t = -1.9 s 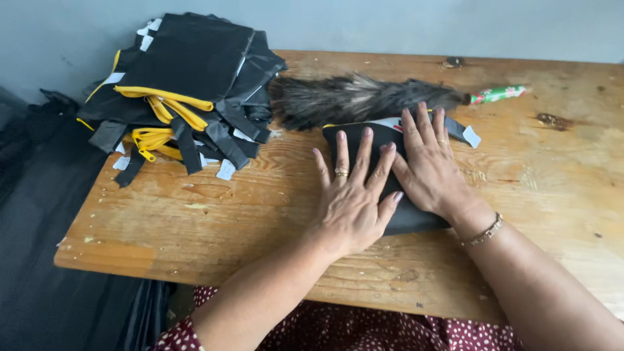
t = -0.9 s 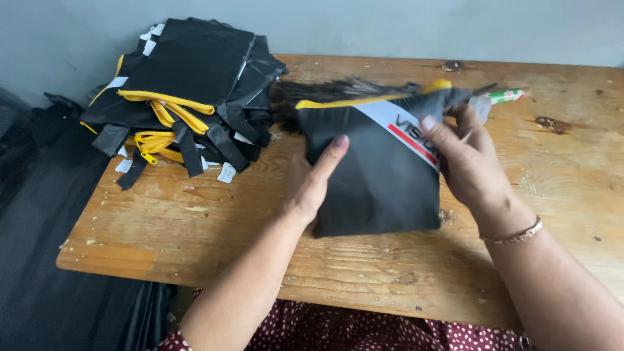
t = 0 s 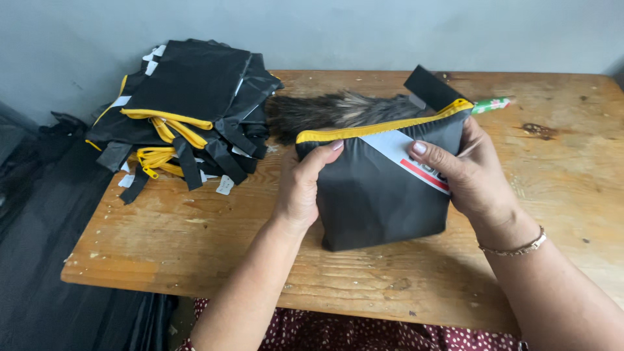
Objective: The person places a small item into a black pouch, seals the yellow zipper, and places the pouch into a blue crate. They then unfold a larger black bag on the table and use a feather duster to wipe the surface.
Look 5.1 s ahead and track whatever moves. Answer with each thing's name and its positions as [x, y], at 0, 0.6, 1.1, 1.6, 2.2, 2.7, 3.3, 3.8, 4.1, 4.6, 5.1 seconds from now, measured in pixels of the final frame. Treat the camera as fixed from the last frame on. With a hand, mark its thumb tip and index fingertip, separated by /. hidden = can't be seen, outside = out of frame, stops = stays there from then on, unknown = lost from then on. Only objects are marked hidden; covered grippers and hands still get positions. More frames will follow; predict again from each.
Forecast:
black VISION pouch with yellow zipper: [382, 181] [396, 154] [398, 149] [371, 194] [373, 184] [390, 195] outside outside outside outside outside
left hand: [342, 137]/[338, 137] [372, 106]/[367, 104] [395, 137]/[368, 118] [346, 138]/[317, 145] [347, 143]/[319, 141] [363, 148]/[340, 137] outside/[610, 247] outside outside outside outside
right hand: [399, 142]/[414, 120] [417, 138]/[432, 110] [417, 138]/[439, 109] [403, 148]/[427, 162] [383, 174]/[404, 140] [414, 169]/[438, 144] outside outside outside outside outside

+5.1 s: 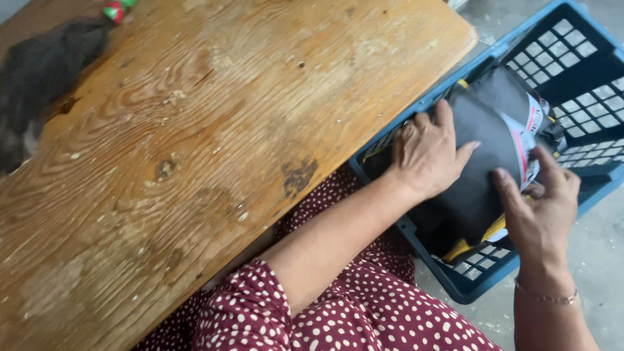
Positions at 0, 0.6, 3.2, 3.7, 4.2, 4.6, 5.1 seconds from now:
black VISION pouch with yellow zipper: [478, 164] [527, 111] hidden hidden hidden hidden hidden
left hand: [478, 143]/[440, 104] [507, 129]/[511, 79] unknown
right hand: [497, 170]/[535, 146] [532, 133]/[556, 105] outside [171, 349]/[139, 345] [155, 335]/[140, 318] outside outside

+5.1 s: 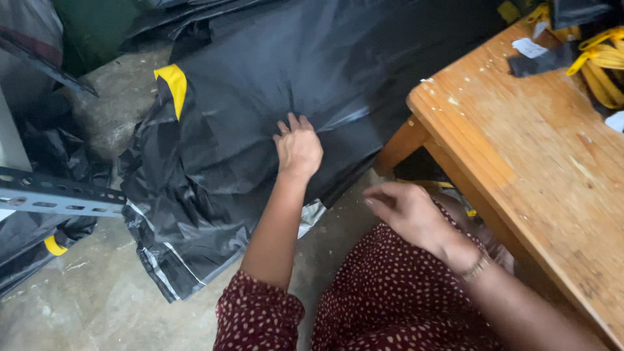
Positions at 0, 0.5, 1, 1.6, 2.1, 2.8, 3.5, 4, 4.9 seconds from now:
large black bag with yellow patch: [293, 102] [296, 109] [319, 114] [349, 94] [369, 93] [330, 118] [332, 112] [337, 105] hidden
left hand: [310, 138]/[300, 118] [361, 191]/[349, 171] [260, 110]/[235, 109] [294, 127]/[279, 115] [336, 146]/[301, 116] [257, 173]/[248, 157] [252, 165]/[251, 144] [233, 184]/[220, 183] unknown
right hand: [369, 202]/[363, 193] [352, 163]/[352, 165] [351, 179]/[359, 170] [337, 181]/[349, 128] [341, 173]/[368, 141] [340, 172]/[368, 170] [319, 159]/[354, 145] [316, 227]/[325, 218] unknown

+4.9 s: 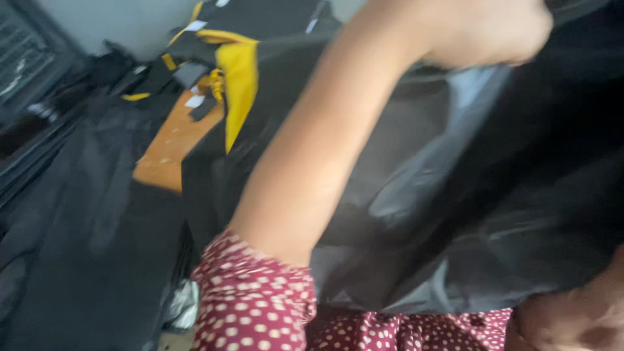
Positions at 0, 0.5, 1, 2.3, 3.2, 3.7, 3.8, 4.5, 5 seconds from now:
large black bag with yellow patch: [449, 185] [482, 169] [461, 151] [436, 168] [432, 174] [423, 161] [426, 163] [458, 170] [466, 165]
feather duster with green floral handle: hidden [394, 54] [394, 54] [394, 54] [389, 62] [411, 22] [421, 24] [525, 98] [531, 105]
right hand: outside [573, 220]/outside [596, 213]/outside [465, 237]/[477, 191] [427, 80]/[430, 42] [483, 22]/[488, 12] [512, 38]/[504, 13] [570, 171]/[561, 131] [577, 177]/[565, 136]

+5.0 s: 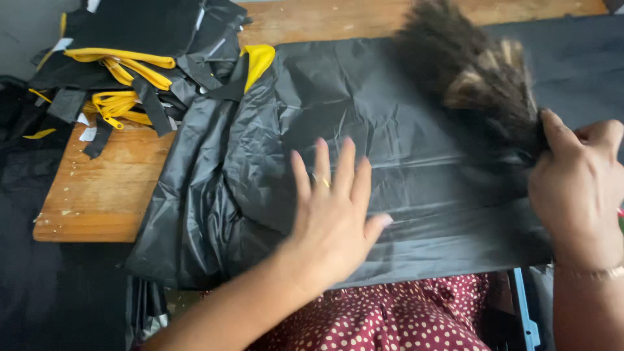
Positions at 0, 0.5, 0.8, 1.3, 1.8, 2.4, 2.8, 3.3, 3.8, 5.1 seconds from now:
large black bag with yellow patch: [419, 161] [406, 173] stops
feather duster with green floral handle: [497, 88] [435, 111] [353, 144] [400, 105] [472, 93] [472, 99] [403, 128] [328, 162] [307, 162] [332, 113]
left hand: [384, 212]/[358, 155] [355, 204]/[327, 197] [357, 199]/[328, 173] [358, 197]/[325, 159] [357, 198]/[325, 159] [356, 199]/[323, 160] [355, 198]/[323, 159] [361, 202]/[343, 170] [358, 205]/[337, 201] [360, 200]/[333, 160]
right hand: [552, 159]/[539, 117] [483, 170]/[465, 148] [424, 195]/[405, 167] [443, 169]/[434, 153] [500, 154]/[487, 140] [498, 164]/[488, 150] [465, 181]/[452, 157] [424, 190]/[394, 163] [395, 189]/[362, 159] [396, 144]/[372, 123]

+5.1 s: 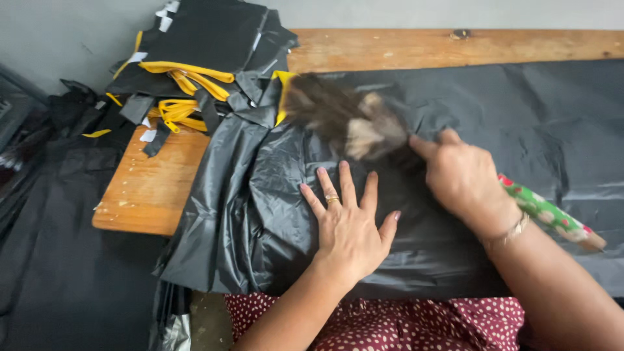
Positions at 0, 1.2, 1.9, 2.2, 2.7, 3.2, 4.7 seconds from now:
large black bag with yellow patch: [419, 190] [419, 190] [450, 180] [445, 186] [440, 184] [449, 155] [416, 149]
feather duster with green floral handle: [375, 129] [381, 160] [421, 127] [440, 133] [441, 133] [479, 110] [412, 103]
left hand: [396, 213]/[372, 173] [398, 213]/[371, 191] [345, 127]/[340, 108] [334, 102]/[331, 77] [350, 58]/[343, 50] [400, 108]/[400, 79] [401, 166]/[362, 134]
right hand: [434, 162]/[410, 141] [445, 198]/[435, 173] [468, 176]/[485, 186] [485, 179]/[500, 192] [488, 181]/[499, 194] [513, 178]/[528, 140] [469, 145]/[450, 132]

